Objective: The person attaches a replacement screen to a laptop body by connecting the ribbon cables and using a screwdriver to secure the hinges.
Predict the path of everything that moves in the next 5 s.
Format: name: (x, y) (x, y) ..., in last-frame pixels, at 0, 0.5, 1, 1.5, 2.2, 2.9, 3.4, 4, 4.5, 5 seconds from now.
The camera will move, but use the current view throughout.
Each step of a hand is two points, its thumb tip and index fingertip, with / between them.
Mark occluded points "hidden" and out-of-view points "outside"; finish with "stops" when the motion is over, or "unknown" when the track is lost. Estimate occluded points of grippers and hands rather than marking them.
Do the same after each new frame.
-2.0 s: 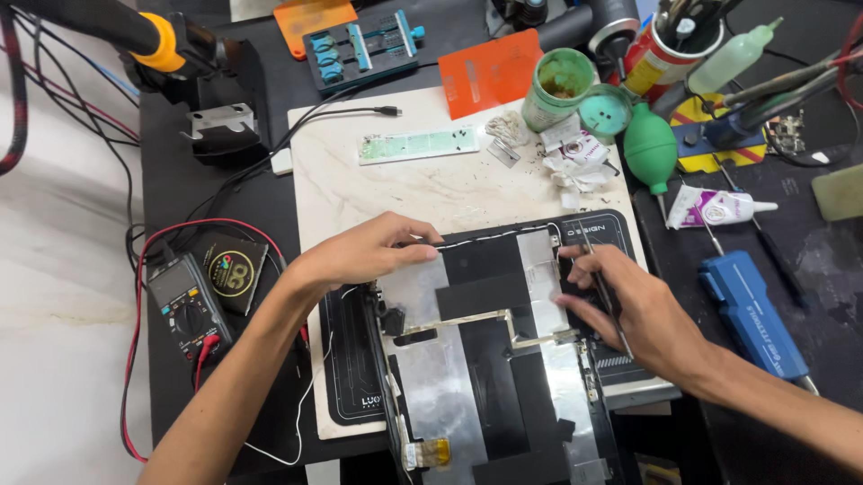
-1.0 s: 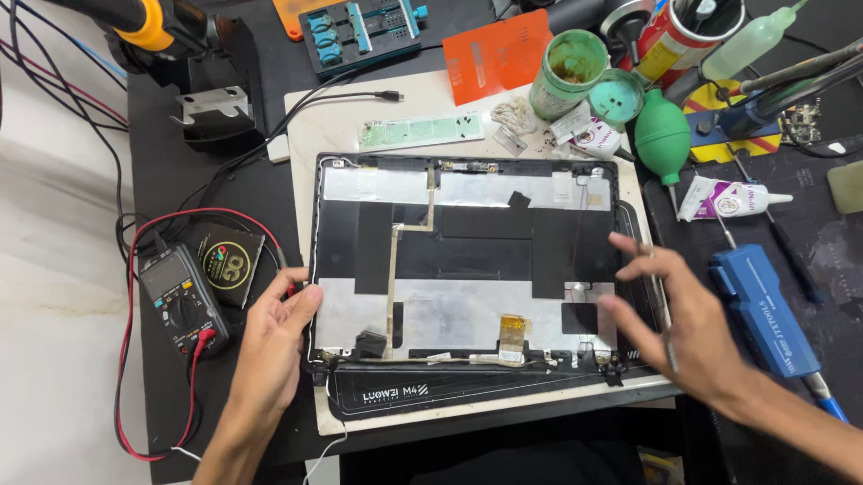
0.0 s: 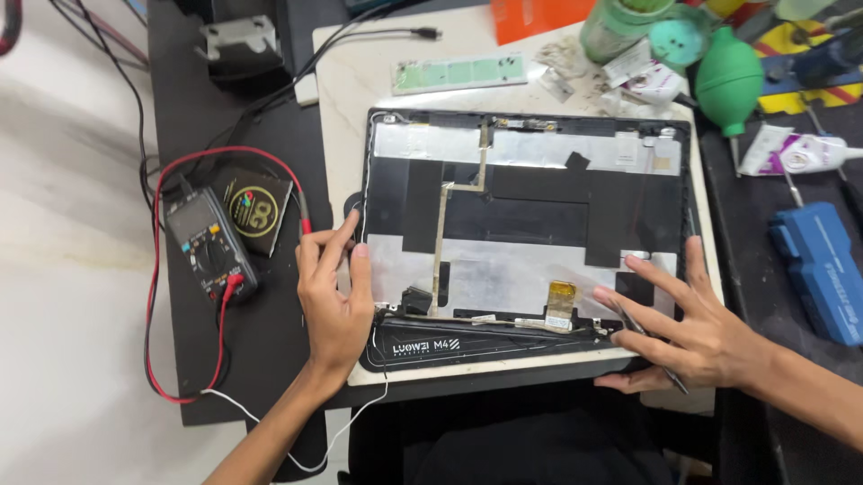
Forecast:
black laptop lid with foil lining: (526, 226) (530, 219) (693, 197) stops
metal tweezers: (650, 346) (653, 342) (777, 182) (808, 205) stops
LCD screen panel: hidden hidden outside outside outside outside outside outside outside (776, 314)
left hand: (363, 249)/(354, 214) (387, 256)/(379, 222) (444, 243)/(451, 219) (823, 434)/(844, 427) outside outside outside outside outside (769, 279)/(720, 222)
right hand: (620, 387)/(624, 336) (615, 372)/(615, 325) (769, 243)/(765, 216) outside outside outside outside outside outside outside

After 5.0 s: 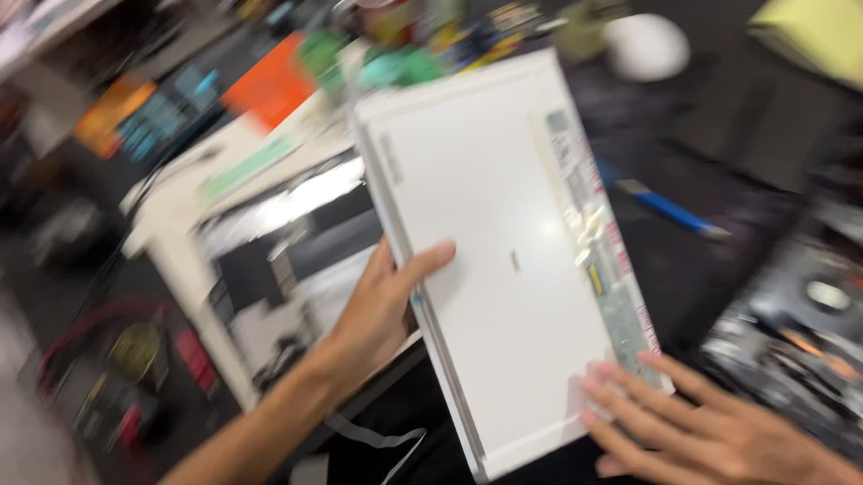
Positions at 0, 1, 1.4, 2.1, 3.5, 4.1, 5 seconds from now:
black laptop lid with foil lining: (303, 263) (372, 249) (387, 240) (418, 239) (376, 263) stops
LCD screen panel: (512, 263) (142, 403) (140, 426) (157, 427) (113, 464) (138, 467) (148, 460)
display ribbon cable with yellow-taped connector: (403, 296) (403, 296) (403, 296) (403, 296) (403, 296) (403, 296) (336, 345)
left hand: (448, 249)/(441, 222) (11, 439)/(56, 398) (4, 474)/(55, 433) (30, 460)/(56, 432) outside outside/(41, 478) outside/(47, 465)
right hand: (613, 463)/(591, 412) (343, 241)/(300, 164) (354, 227)/(357, 158) (428, 215)/(444, 180) (400, 325)/(390, 304) (378, 346)/(355, 345) (359, 345)/(358, 325)

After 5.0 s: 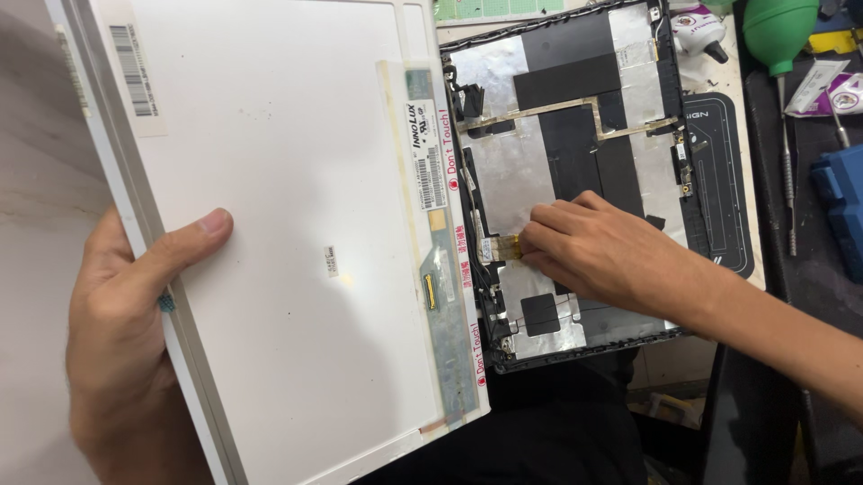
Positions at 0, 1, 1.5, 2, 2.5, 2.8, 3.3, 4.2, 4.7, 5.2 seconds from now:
LCD screen panel: (303, 249) (307, 256) (308, 254) (310, 253) (330, 235) (386, 241) (393, 246) (301, 251) (317, 261) (361, 252)
display ribbon cable with yellow-taped connector: (504, 248) (506, 252) (502, 250) (503, 252) (521, 247) (521, 247) (521, 247) (507, 246) (531, 228) (507, 249)
left hand: (205, 219)/(210, 187) (214, 227)/(221, 194) (214, 226)/(222, 196) (222, 222)/(226, 180) (247, 212)/(257, 179) (318, 206)/(322, 184) (327, 201)/(334, 165) (213, 221)/(220, 191) (229, 231)/(241, 194) (284, 220)/(297, 186)
right hand: (531, 267)/(537, 244) (565, 275)/(536, 251) (559, 271)/(518, 251) (556, 273)/(531, 253) (654, 250)/(659, 248) (763, 167)/(792, 176) (602, 253)/(608, 232) (525, 256)/(534, 259) (538, 214)/(538, 226) (522, 250)/(518, 226)

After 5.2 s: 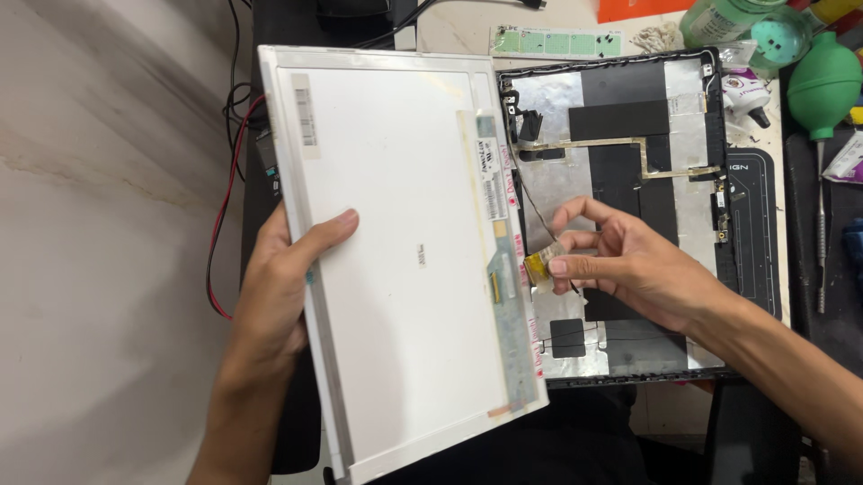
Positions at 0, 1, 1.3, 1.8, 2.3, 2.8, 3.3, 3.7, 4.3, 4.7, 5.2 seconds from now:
display ribbon cable with yellow-taped connector: (542, 264) (527, 270) (526, 270) (525, 272) (520, 273) (519, 271) (517, 270) (516, 271) (518, 265) (518, 269) (515, 271)
left hand: (345, 220)/(353, 190) (359, 220)/(362, 188) (357, 221)/(360, 189) (360, 221)/(360, 189) (360, 226)/(364, 191) (363, 227)/(367, 191) (361, 223)/(365, 187) (368, 223)/(372, 190) (373, 229)/(379, 201) stops
right hand: (557, 266)/(554, 244) (545, 279)/(534, 262) (545, 278)/(535, 263) (542, 280)/(533, 267) (537, 280)/(528, 263) (537, 277)/(529, 262) (536, 273)/(527, 263) (533, 272)/(526, 264) (525, 281)/(520, 262) (529, 276)/(522, 263) (530, 275)/(518, 260)

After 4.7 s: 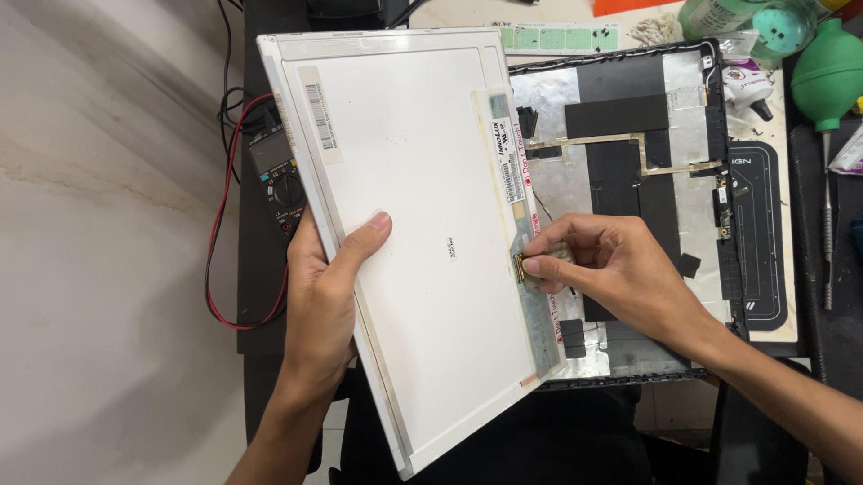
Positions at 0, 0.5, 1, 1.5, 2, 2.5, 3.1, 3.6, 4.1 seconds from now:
LCD screen panel: (426, 245) (426, 248) (426, 246) (431, 236) (483, 247) (654, 209) (683, 223) (653, 220) (637, 216)
left hand: (376, 225)/(381, 194) (376, 221)/(382, 191) (375, 223)/(374, 196) (378, 216)/(370, 183) (438, 210)/(437, 163) (684, 183)/(620, 83) (564, 124)/(578, 87) (487, 149)/(528, 101) (496, 165)/(517, 132)
right hand: (535, 271)/(527, 259) (535, 270)/(524, 256) (531, 268)/(526, 257) (532, 266)/(529, 244) (537, 331)/(528, 248) (683, 242)/(655, 163) (768, 223)/(744, 188) (735, 221)/(715, 191) (719, 221)/(710, 196)

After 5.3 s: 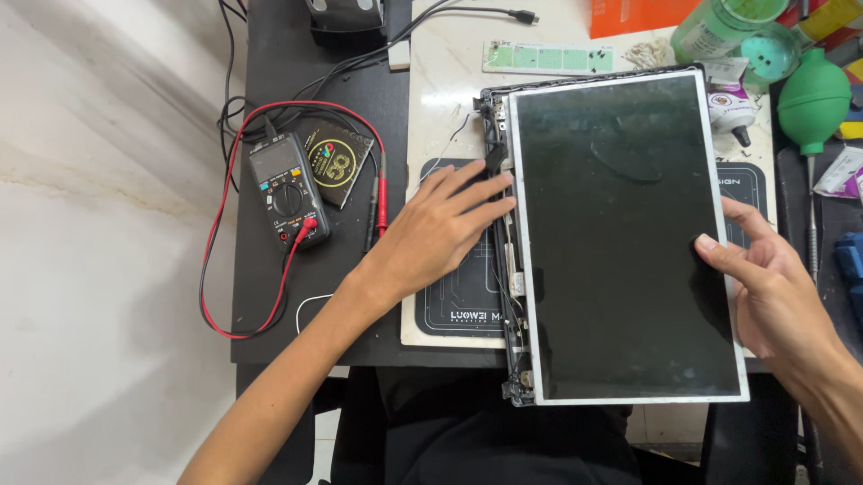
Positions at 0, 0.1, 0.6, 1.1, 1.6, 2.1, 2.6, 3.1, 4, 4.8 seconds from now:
black laptop lid with foil lining: (507, 256) (507, 256) (507, 256) (507, 256) (507, 256) (507, 256) (507, 256) (507, 256) (507, 256) (639, 236)
LCD screen panel: (623, 242) (624, 240) (622, 236) (618, 242) (617, 238) (614, 239) (600, 237) (600, 236) (589, 239) (589, 239)
left hand: (483, 230)/(508, 202) (478, 235)/(507, 208) (468, 262)/(500, 232) (464, 259)/(500, 238) (488, 258)/(509, 244) (465, 299)/(505, 274) (473, 342)/(512, 304) (503, 379)/(519, 302) (500, 365)/(535, 311) (491, 366)/(531, 313)
right hand: (701, 244)/(698, 204) (700, 243)/(699, 202) (700, 242)/(701, 204) (693, 245)/(693, 210) (691, 243)/(689, 206) (691, 246)/(688, 207) (682, 239)/(678, 201) (681, 239)/(684, 200) (738, 279)/(729, 243) (728, 380)/(725, 360)

